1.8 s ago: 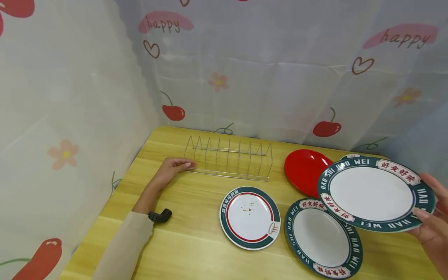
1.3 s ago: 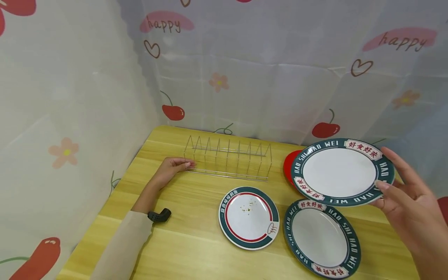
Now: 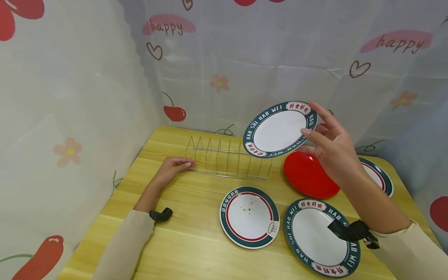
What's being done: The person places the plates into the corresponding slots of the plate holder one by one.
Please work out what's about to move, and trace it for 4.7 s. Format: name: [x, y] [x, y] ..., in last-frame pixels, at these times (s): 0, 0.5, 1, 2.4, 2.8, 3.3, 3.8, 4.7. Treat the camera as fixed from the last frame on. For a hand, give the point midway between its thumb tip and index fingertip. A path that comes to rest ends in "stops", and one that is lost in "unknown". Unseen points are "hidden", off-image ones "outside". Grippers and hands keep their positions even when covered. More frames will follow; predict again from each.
white plate with lettered teal rim: [280, 129] [265, 125] [259, 122] [225, 126] [214, 131] [208, 136] [205, 143] [204, 146]
right hand: [309, 115] [290, 110] [281, 106] [235, 107] [222, 114] [212, 120] [205, 126] [210, 130]

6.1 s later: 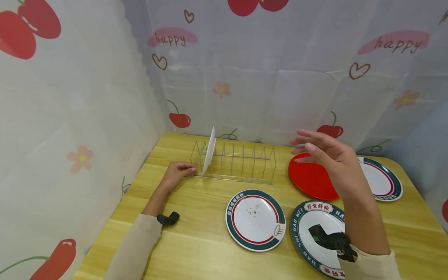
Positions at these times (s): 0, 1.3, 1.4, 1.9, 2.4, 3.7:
right hand: [303, 139] [321, 143] [323, 142] [343, 142] [387, 151] [401, 194]

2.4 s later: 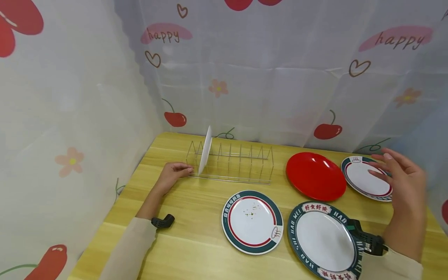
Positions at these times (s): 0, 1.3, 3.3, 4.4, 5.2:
white plate with teal rim and red ring: [368, 178] [370, 177] hidden [382, 148] [358, 143]
right hand: [387, 151] [400, 193] unknown

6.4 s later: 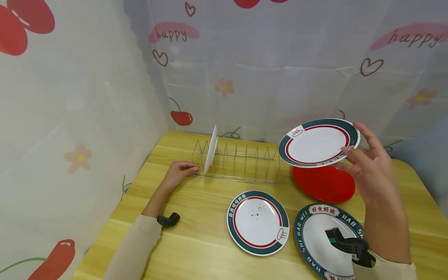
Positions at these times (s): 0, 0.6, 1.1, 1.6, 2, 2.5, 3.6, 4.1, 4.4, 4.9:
white plate with teal rim and red ring: [319, 143] [314, 130] [308, 127] [298, 128] [296, 130] [287, 131] [241, 136] [225, 140] [221, 146] [221, 153]
right hand: [352, 133] [344, 116] [335, 111] [320, 110] [314, 111] [301, 111] [251, 116] [230, 120] [222, 127] [221, 136]

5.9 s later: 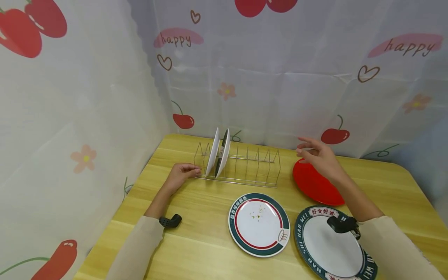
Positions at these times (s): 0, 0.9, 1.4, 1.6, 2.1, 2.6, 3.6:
red plate: [320, 182] [320, 182] [318, 187] [317, 186] [322, 195] hidden [292, 148]
right hand: [299, 144] [352, 169] [342, 183] [341, 179] [346, 169] [362, 148] [330, 123]

